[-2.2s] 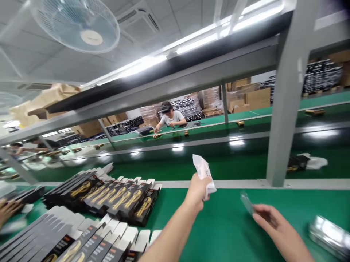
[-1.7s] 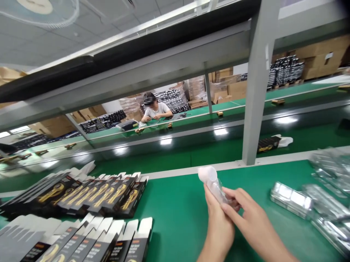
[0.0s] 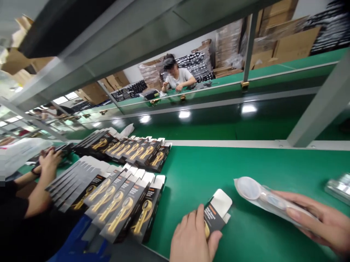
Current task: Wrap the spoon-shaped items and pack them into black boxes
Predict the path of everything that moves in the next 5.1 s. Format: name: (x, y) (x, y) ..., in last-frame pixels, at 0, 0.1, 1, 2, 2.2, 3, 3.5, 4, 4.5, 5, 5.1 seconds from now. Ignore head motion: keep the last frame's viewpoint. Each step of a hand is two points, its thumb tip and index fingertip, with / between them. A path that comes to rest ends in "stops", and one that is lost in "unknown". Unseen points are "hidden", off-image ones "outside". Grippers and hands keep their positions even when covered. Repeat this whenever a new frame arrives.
spoon-shaped item in white sleeve: (271, 200) (272, 203) (285, 229) (288, 236) (288, 236) (277, 211) (215, 173) (216, 175) (255, 178) (283, 201) (281, 201)
clear plastic tray: (282, 204) (282, 206) (285, 228) (284, 237) (282, 235) (268, 209) (203, 185) (204, 190) (246, 183) (275, 199) (273, 199)
black and gold box: (212, 220) (216, 226) (244, 221) (248, 227) (249, 225) (240, 212) (231, 215) (235, 219) (242, 209) (250, 207) (250, 207)
left hand: (217, 235)/(202, 206) (220, 244)/(204, 210) (253, 253)/(236, 207) outside/(241, 214) outside/(241, 213) (246, 235)/(234, 201) (215, 187)/(207, 178) (218, 191)/(205, 186) (242, 216)/(224, 185) (249, 226)/(242, 193) (249, 226)/(242, 193)

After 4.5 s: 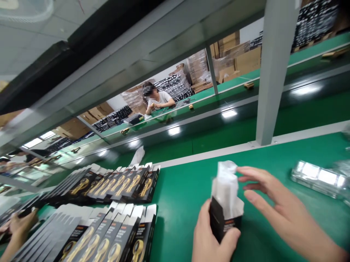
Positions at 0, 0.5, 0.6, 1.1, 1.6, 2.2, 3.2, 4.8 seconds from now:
spoon-shaped item in white sleeve: (226, 188) (257, 200) (255, 200) (256, 200) (256, 199) (253, 165) (231, 120) (231, 120)
clear plastic tray: (225, 194) (253, 201) (252, 202) (254, 206) (253, 204) (242, 171) hidden hidden
black and gold box: (224, 222) (236, 215) (235, 214) (237, 212) (238, 208) (233, 169) (217, 124) (217, 124)
spoon-shaped item in white sleeve: (137, 156) (137, 156) (137, 156) (137, 156) (137, 156) (137, 156) (137, 156) (168, 149)
stack of clear plastic trays: (318, 178) (318, 178) (318, 178) (318, 178) (318, 178) (318, 178) (279, 179) hidden
left hand: (229, 229)/(211, 199) (240, 237)/(228, 203) (240, 237)/(229, 204) (246, 243)/(234, 206) (246, 239)/(236, 204) (228, 183)/(225, 167) (243, 154)/(250, 149) (171, 146)/(169, 148)
right hand: (244, 193)/(237, 176) (264, 202)/(253, 195) (264, 205)/(253, 196) (265, 218)/(251, 211) (262, 217)/(250, 212) (281, 198)/(267, 176) (322, 191)/(292, 182) unknown

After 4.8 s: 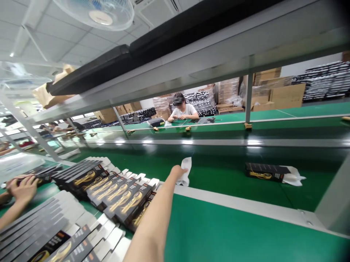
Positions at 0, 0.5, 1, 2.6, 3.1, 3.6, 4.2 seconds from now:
spoon-shaped item in white sleeve: (185, 172) (201, 185) outside hidden hidden outside outside
black and gold box: (117, 253) (117, 253) (117, 253) outside outside outside outside
left hand: (186, 166)/(183, 167) (206, 176)/(206, 178) outside/(256, 252) outside outside outside outside

